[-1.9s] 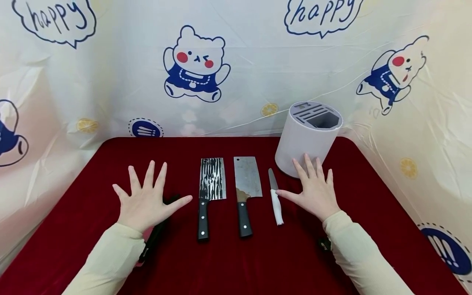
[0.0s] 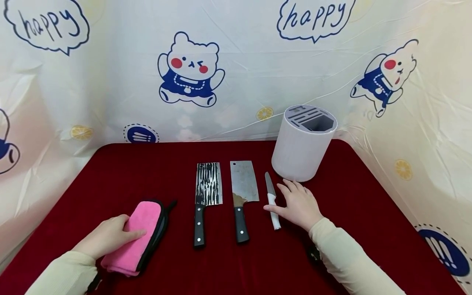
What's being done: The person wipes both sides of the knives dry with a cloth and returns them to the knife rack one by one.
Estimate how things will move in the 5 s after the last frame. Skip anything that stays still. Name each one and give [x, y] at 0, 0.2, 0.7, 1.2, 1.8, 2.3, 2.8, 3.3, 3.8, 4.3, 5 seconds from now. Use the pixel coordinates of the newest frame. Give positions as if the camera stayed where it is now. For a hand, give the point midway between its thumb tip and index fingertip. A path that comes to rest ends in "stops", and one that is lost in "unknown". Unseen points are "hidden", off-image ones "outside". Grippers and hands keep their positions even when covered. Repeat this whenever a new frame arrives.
pink cloth with black trim: [139, 238] [139, 237] [140, 237] [142, 236] [148, 235] [158, 218] [171, 201] [182, 191] [192, 180] [207, 179] [219, 177]
small white-handled knife: [272, 200] [272, 200] [272, 200] [273, 200] [279, 194] [275, 185] [264, 181] [258, 181] [252, 180] [243, 180] [238, 183]
left hand: [130, 228] [131, 227] [133, 231] [134, 229] [143, 219] [155, 209] [168, 192] [175, 182] [184, 167] [199, 167] [210, 165]
right hand: [266, 196] [267, 200] [267, 210] [268, 211] [278, 203] [274, 194] [262, 188] [256, 188] [252, 187] [245, 187] [237, 187]

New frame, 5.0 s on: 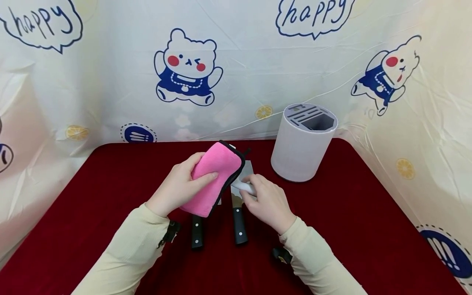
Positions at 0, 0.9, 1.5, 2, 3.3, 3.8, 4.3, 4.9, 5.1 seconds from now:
pink cloth with black trim: [214, 179] [226, 179] [223, 180] [216, 176] [207, 173] [216, 177] [222, 179] stops
left hand: [207, 165] [217, 166] [211, 167] [202, 164] [194, 160] [204, 164] [210, 166] stops

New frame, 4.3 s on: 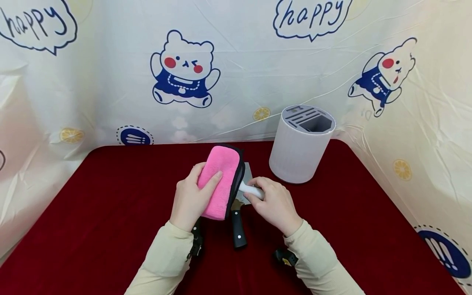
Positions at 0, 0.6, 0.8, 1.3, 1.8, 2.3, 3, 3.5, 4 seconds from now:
pink cloth with black trim: [221, 182] [222, 182] [221, 181] [215, 178] [207, 175] [211, 177] [218, 181] [220, 182] [214, 177]
left hand: [208, 169] [210, 168] [208, 167] [202, 165] [195, 163] [197, 165] [206, 168] [207, 169] [201, 168]

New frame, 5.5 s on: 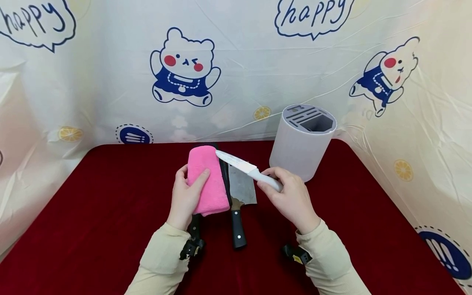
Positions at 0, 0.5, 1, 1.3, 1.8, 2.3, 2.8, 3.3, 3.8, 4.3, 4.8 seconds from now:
pink cloth with black trim: [208, 179] [217, 183] [220, 185] [222, 186] [229, 192] [234, 195] [231, 193] [224, 189] [219, 186] [214, 184] [210, 182]
small white-handled knife: [254, 173] [250, 176] [248, 177] [248, 177] [247, 177] stops
left hand: [192, 167] [201, 169] [206, 171] [210, 172] [217, 175] [224, 178] [219, 176] [211, 173] [206, 172] [201, 170] [196, 168]
right hand: [253, 180] [249, 183] [248, 184] [247, 184] [246, 185] stops

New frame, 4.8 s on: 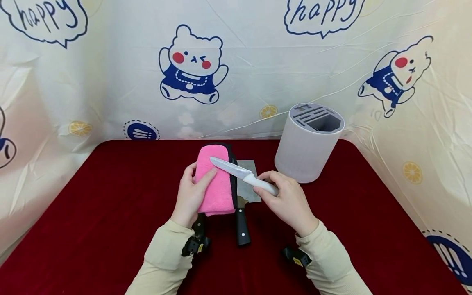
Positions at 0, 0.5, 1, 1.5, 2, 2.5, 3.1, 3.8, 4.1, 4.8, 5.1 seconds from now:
pink cloth with black trim: [216, 179] [211, 177] [209, 176] [216, 179] [222, 183] [228, 187] [234, 191] [238, 194] [238, 195] [232, 187] [233, 185]
left hand: [203, 165] [196, 163] [194, 162] [202, 165] [211, 168] [218, 171] [225, 174] [229, 178] [229, 179] [221, 175] [222, 174]

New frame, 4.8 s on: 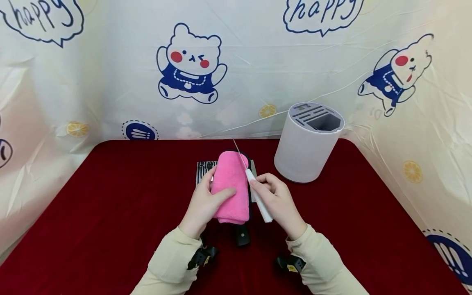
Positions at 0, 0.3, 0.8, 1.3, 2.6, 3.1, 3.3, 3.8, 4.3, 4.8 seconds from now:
pink cloth with black trim: [232, 188] [232, 186] [235, 183] [236, 180] [246, 187] [242, 182] [238, 179] [243, 183] [251, 190] [252, 191]
small white-handled knife: [250, 175] [252, 171] [251, 168] [250, 163] [258, 154] [254, 154] [250, 156] [254, 156] [262, 153] [263, 152]
left hand: [220, 175] [221, 174] [228, 171] [230, 170] [238, 175] [232, 170] [229, 168] [235, 173] [245, 180] [244, 180]
right hand: [245, 184] [247, 181] [243, 178] [242, 172] [250, 160] [246, 163] [243, 165] [247, 164] [256, 161] [255, 159]

